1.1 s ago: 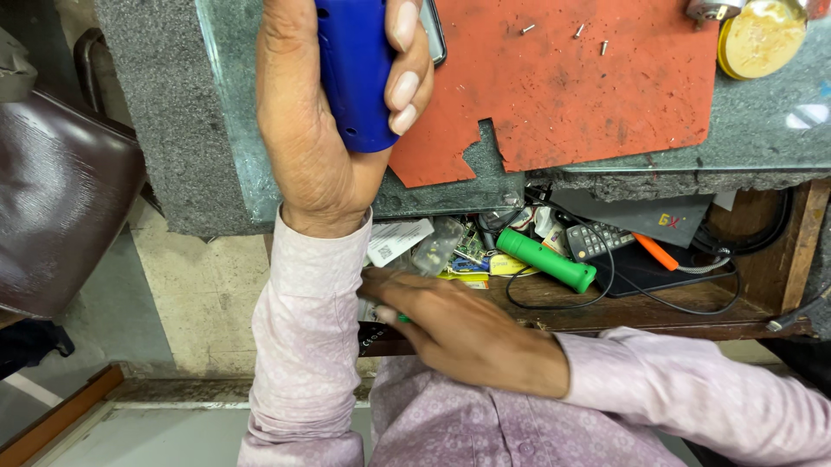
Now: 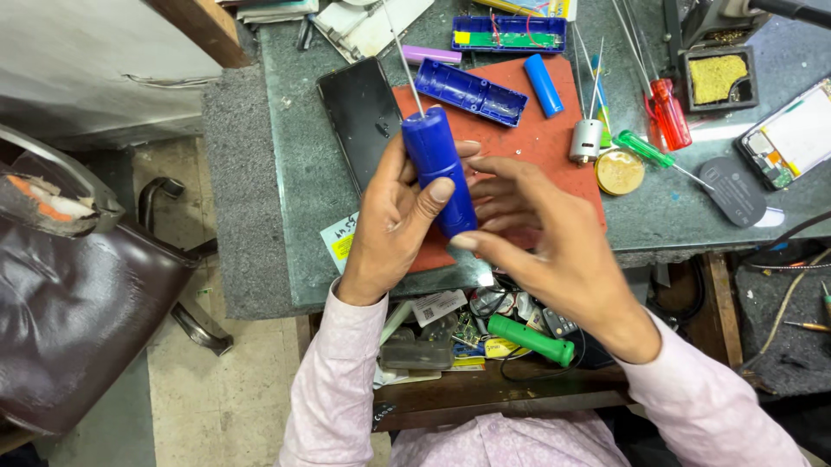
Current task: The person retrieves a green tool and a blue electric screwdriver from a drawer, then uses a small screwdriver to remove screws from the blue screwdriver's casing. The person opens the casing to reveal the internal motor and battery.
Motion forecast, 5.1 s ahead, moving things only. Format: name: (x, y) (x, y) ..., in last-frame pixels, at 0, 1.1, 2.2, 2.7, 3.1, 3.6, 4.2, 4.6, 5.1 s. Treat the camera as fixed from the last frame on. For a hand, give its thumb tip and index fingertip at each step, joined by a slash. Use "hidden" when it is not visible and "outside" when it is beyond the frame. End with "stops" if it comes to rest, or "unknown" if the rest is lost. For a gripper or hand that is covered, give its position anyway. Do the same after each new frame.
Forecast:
blue electric screwdriver body with motor and battery: (438, 171) (432, 180) (427, 179) (426, 179) (418, 166) (440, 179) (447, 189) (443, 190) (438, 179)
blue plastic casing cover half: hidden (477, 152) (599, 53) (629, 33) (604, 44) (597, 60) stops
left hand: (447, 181)/(438, 121) (424, 175)/(432, 121) (399, 159)/(440, 122) (399, 159)/(434, 118) (394, 159)/(406, 110) (431, 186)/(418, 128) (441, 200)/(427, 137) (430, 194)/(421, 135) (435, 191)/(404, 119)
right hand: (473, 241)/(485, 167) (489, 213)/(492, 150) (634, 77)/(622, 56) (644, 72)/(659, 37) (626, 108)/(633, 77) (471, 220)/(478, 183) (472, 232)/(478, 198) (494, 221)/(492, 197) (491, 232)/(494, 184)

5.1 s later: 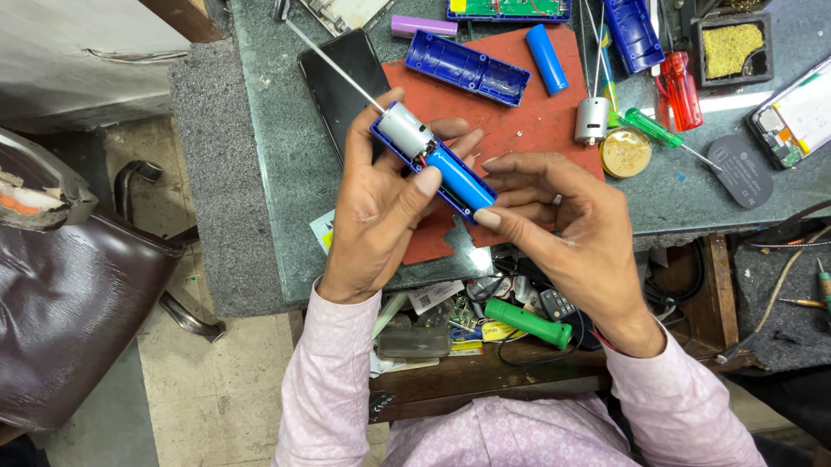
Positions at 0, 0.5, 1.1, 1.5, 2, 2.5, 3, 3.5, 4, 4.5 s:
blue electric screwdriver body with motor and battery: (434, 162) (432, 160) (437, 164) (434, 167) (434, 170) (458, 159) (466, 181) (475, 190) (485, 208) (484, 200)
left hand: (432, 176)/(395, 97) (451, 196)/(387, 87) (461, 189)/(389, 103) (460, 183)/(382, 101) (463, 184)/(385, 102) (475, 190)/(391, 104) (486, 209)/(440, 165) (497, 216)/(452, 175) (515, 232)/(472, 192) (509, 222)/(464, 181)
right hand: (490, 217)/(492, 166) (479, 210)/(488, 166) (483, 202)/(488, 167) (479, 200)/(487, 170) (493, 206)/(501, 162) (506, 193)/(512, 142) (516, 198)/(514, 156) (528, 204)/(526, 171) (533, 214)/(544, 182) (534, 224)/(527, 175)

